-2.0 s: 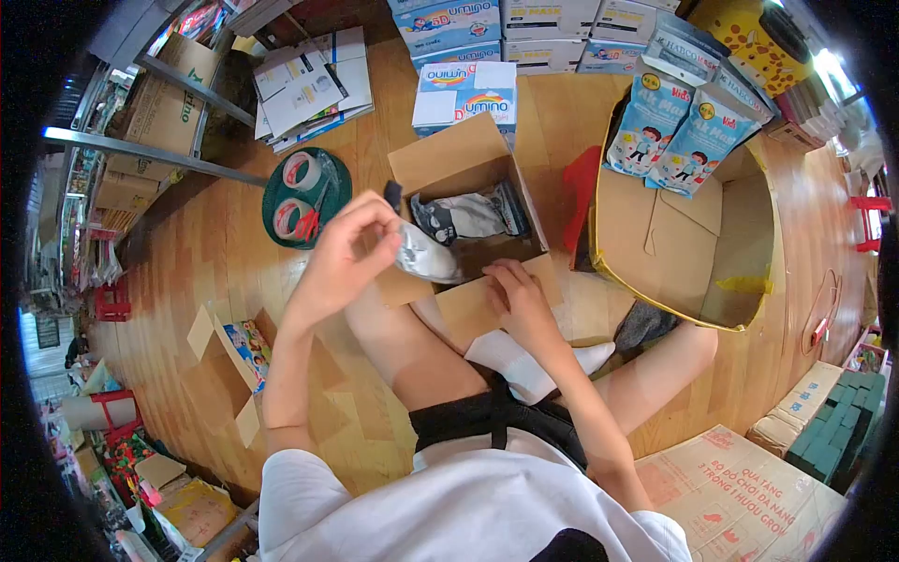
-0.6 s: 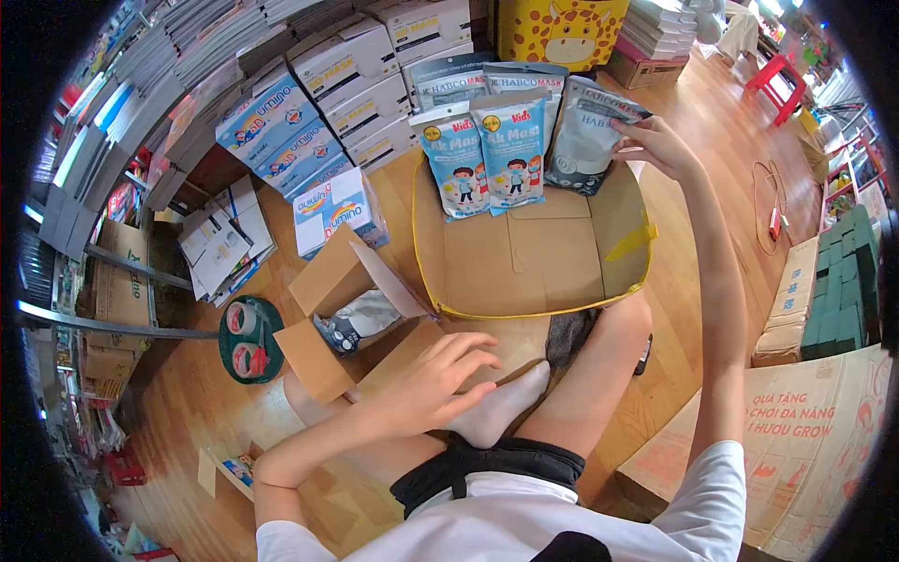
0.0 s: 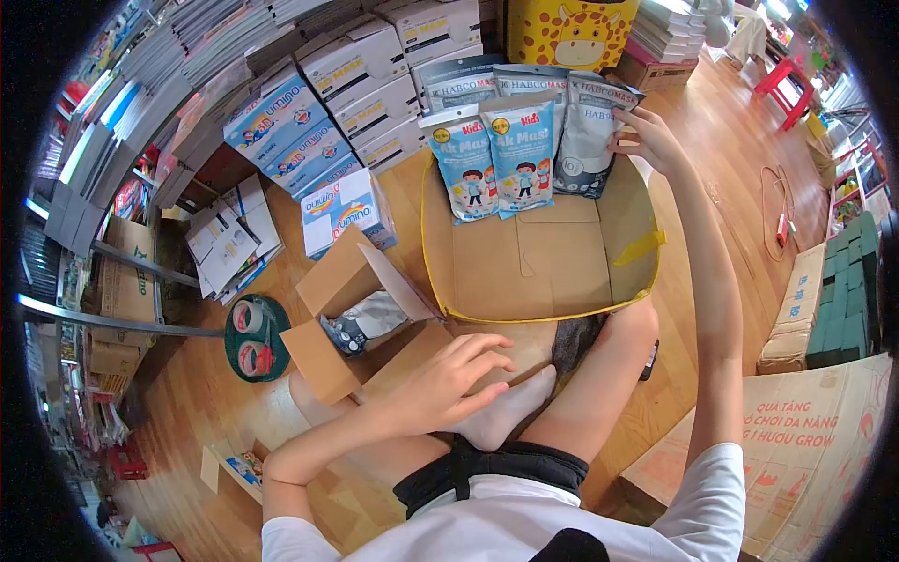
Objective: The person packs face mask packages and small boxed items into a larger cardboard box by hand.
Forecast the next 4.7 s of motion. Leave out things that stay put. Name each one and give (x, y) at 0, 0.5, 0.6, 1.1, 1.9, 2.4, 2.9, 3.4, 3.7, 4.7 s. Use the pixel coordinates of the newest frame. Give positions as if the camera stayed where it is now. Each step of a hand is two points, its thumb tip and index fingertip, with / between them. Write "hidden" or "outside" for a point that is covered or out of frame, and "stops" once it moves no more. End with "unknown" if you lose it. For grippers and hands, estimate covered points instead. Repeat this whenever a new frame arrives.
grey Habco mask pack: (365, 322) (365, 322) (365, 322) (376, 313) (329, 336) (595, 184) (598, 157) (593, 151) stops
colourful printed cardboard box: (365, 320) (365, 320) (365, 320) (365, 320) (365, 320) (365, 320) (365, 320) (365, 320) (365, 320) (164, 474)
left hand: (503, 393)/(511, 370) (344, 296)/(335, 277) (336, 298)/(324, 282) (363, 350)/(353, 309) (296, 410)/(274, 367) (443, 426)/(452, 368) (520, 435)/(542, 389) (482, 432)/(497, 394) (379, 363)/(351, 316) (182, 523)/(181, 509)
right hand: (614, 112)/(610, 114) (640, 142)/(643, 126) (635, 159)/(641, 135) (502, 326)/(481, 237) (369, 312)/(361, 310) (670, 116)/(640, 104) (637, 119)/(629, 113) (620, 126)/(643, 115) (652, 144)/(684, 131) (553, 279)/(539, 254)

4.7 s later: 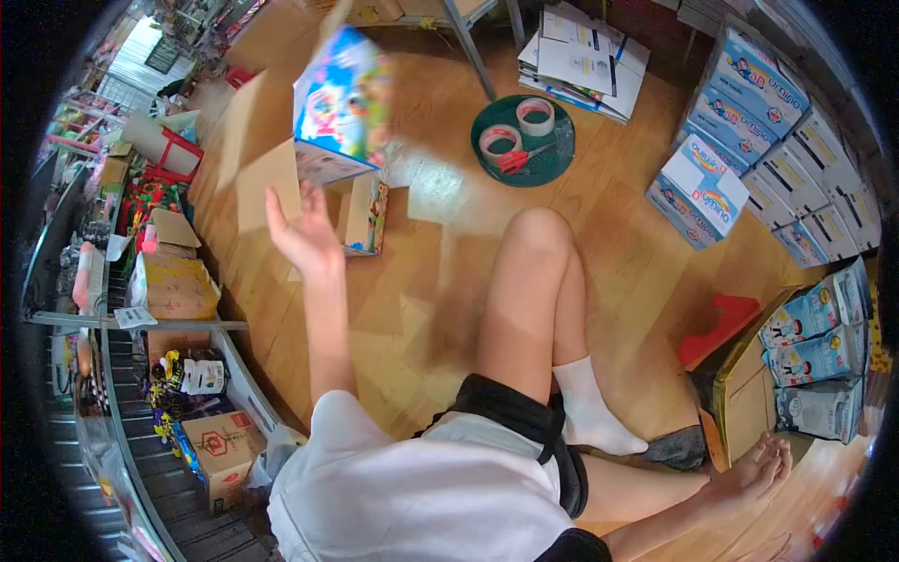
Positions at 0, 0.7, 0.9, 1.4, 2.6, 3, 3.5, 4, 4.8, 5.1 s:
colourful printed cardboard box: (320, 129) (309, 198) stops
blue and white Umino box: (698, 192) (698, 192) (698, 190) (693, 206) (640, 305) (632, 289) (638, 290) (634, 293) (648, 295) (632, 296)
left hand: (267, 190)/(284, 174) (592, 190)/(577, 180) (682, 183)/(648, 156) (683, 230)/(666, 177) (620, 300)/(652, 275) (615, 287)/(641, 257) (620, 266)/(650, 243) (600, 221)/(630, 209) (683, 262)/(698, 258) (676, 270)/(683, 263)
right hand: (778, 467)/(787, 445) (755, 456)/(760, 446) (750, 469)/(749, 461) (721, 449)/(718, 441) (645, 349)/(653, 305) (644, 330)/(651, 287) (653, 329)/(663, 305) (637, 390)/(651, 368) (596, 362)/(620, 332) (552, 362)/(565, 337)

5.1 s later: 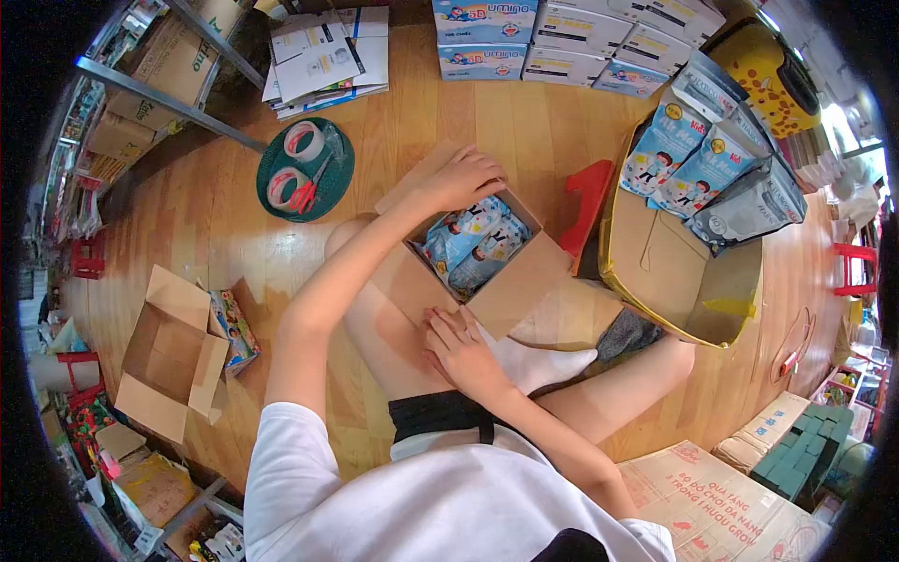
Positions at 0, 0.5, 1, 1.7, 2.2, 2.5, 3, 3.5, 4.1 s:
blue kids mask pack: (461, 233) (467, 224) (465, 222) (414, 194) (400, 198) (379, 181) (403, 235) (540, 353) (607, 372)
blue kids mask pack: (490, 253) (490, 253) (496, 243) (488, 240) (491, 238) (461, 228) (571, 223) (819, 326) (726, 206)
left hand: (498, 190)/(504, 177) (427, 262)/(439, 251) (429, 251)/(429, 250) (388, 168)/(387, 162) (350, 174)/(349, 169) (321, 176)/(329, 174) (322, 198)/(322, 190) (478, 345)/(463, 298) (567, 363)/(555, 331)
right hand: (434, 353)/(428, 326) (465, 304)/(461, 290) (463, 283)/(460, 278) (455, 281)/(460, 274) (454, 276)/(461, 270) (456, 250)/(465, 231) (594, 269)/(568, 244) (847, 346)/(859, 341) (747, 188)/(761, 182)

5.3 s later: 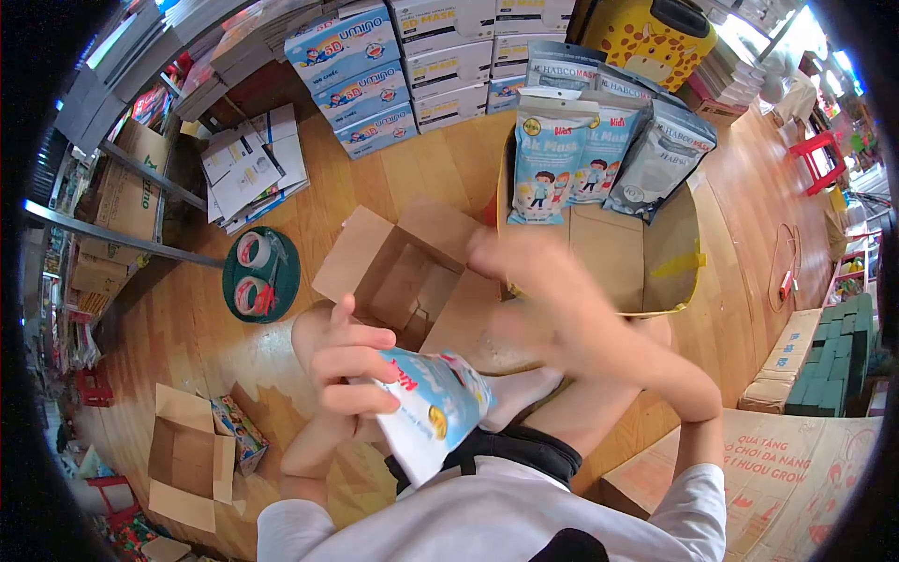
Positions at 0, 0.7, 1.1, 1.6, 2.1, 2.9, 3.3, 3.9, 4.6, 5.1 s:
blue and white Umino box: (407, 278) (407, 278) (407, 278) (407, 278) (407, 278) (165, 302) (151, 447) (160, 395) (177, 322) (179, 322)
blue kids mask pack: (433, 407) (638, 178) (614, 175) (606, 166) stops
left hand: (394, 398)/(384, 400) (433, 279)/(416, 224) (425, 295)/(423, 253) (433, 297)/(434, 260) (363, 234)/(336, 208) (137, 366)/(138, 355) (165, 499)/(165, 496) (164, 452)/(168, 449) (154, 320)/(134, 344) (323, 51)/(291, 15)
right hand: (498, 314)/(485, 257) (651, 187)/(663, 171) (621, 184)/(629, 172) (612, 197)/(636, 171) (571, 307)/(585, 247) (514, 370)/(501, 359) (489, 372)/(475, 361) (501, 375)/(489, 365) (497, 376)/(487, 361) (483, 392)/(475, 376)

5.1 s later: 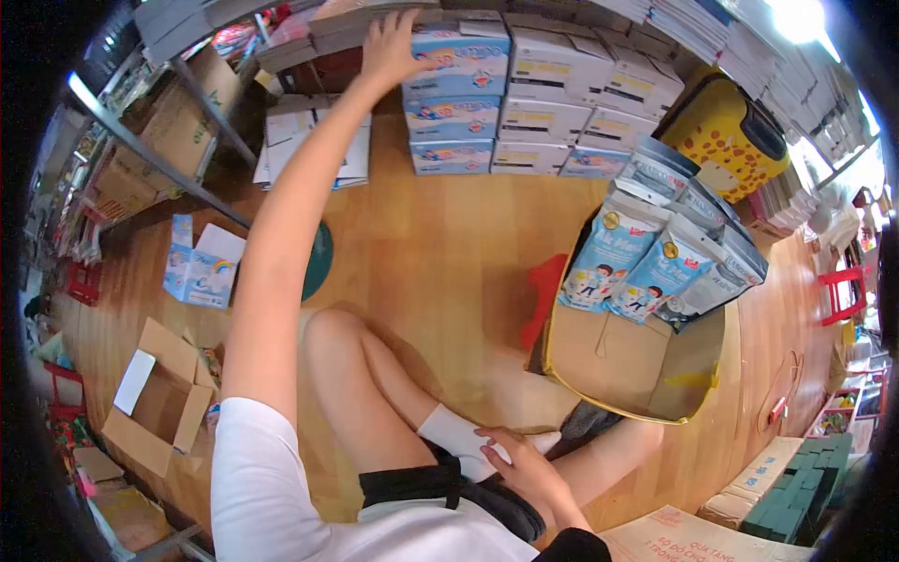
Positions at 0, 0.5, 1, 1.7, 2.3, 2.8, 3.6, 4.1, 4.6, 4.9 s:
blue and white Umino box: (457, 56) (456, 60) (442, 327) (442, 333) (426, 330) (419, 331) (429, 333) (417, 328) (447, 320) (435, 336)
blue kids mask pack: hidden hidden hidden hidden (405, 348) (405, 348) (405, 348) (401, 327) (420, 328) (428, 349)
left hand: (433, 60)/(415, 9) (431, 74)/(425, 18) (391, 350)/(418, 305) (405, 367)/(440, 329) (371, 372)/(378, 357) (389, 373)/(391, 353) (394, 314)/(380, 289) (437, 364)/(453, 344) (414, 335)/(413, 321) (447, 381)/(451, 369)
right hand: (484, 450)/(481, 433) (510, 433)/(507, 416) (479, 389)/(487, 357) (468, 358)/(478, 322) (494, 302)/(491, 299) (477, 298)/(477, 272) (454, 395)/(462, 381) (477, 429)/(474, 415) (479, 421)/(490, 383) (449, 396)/(498, 353)

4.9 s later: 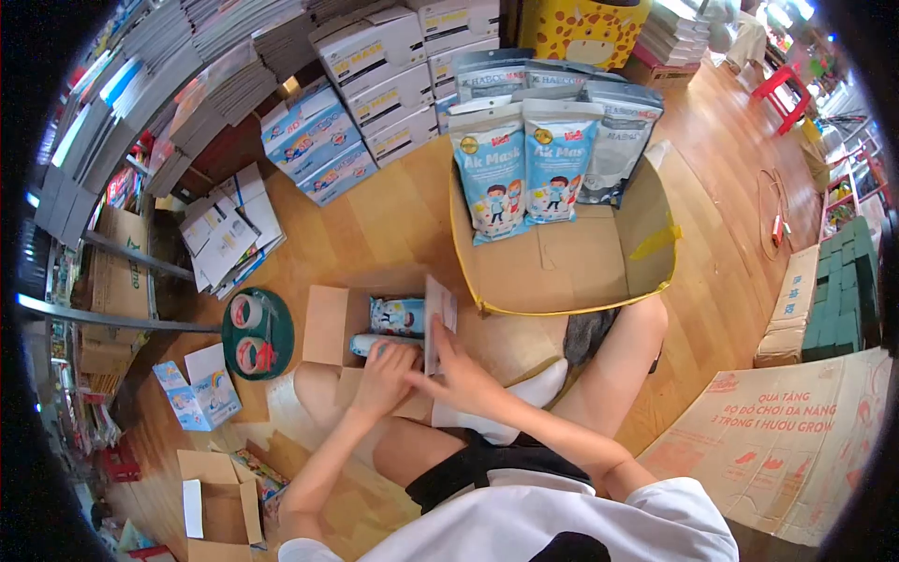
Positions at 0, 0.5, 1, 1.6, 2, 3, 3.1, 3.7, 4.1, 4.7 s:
blue kids mask pack: (377, 346) (340, 351) (613, 308) (615, 178) (611, 177) stops
blue kids mask pack: (398, 315) (398, 315) (398, 315) (398, 315) (398, 315) (423, 331) (417, 336) (365, 338) (603, 312) (627, 203)
left hand: (413, 365)/(410, 352) (308, 367)/(299, 346) (513, 365)/(512, 334) (532, 366)/(533, 332) (532, 366)/(533, 336) (411, 341)/(414, 309) (408, 348)/(411, 317) (385, 355)/(369, 317) (582, 352)/(565, 270) (595, 277)/(618, 245)
right hand: (412, 376)/(439, 317) (470, 416)/(466, 356) (650, 312)/(647, 267) (645, 152)/(642, 146) (641, 147)/(645, 139) (512, 374)/(496, 353) (460, 420)/(442, 393) (453, 384)/(443, 361) (621, 324)/(630, 268) (650, 185)/(649, 173)

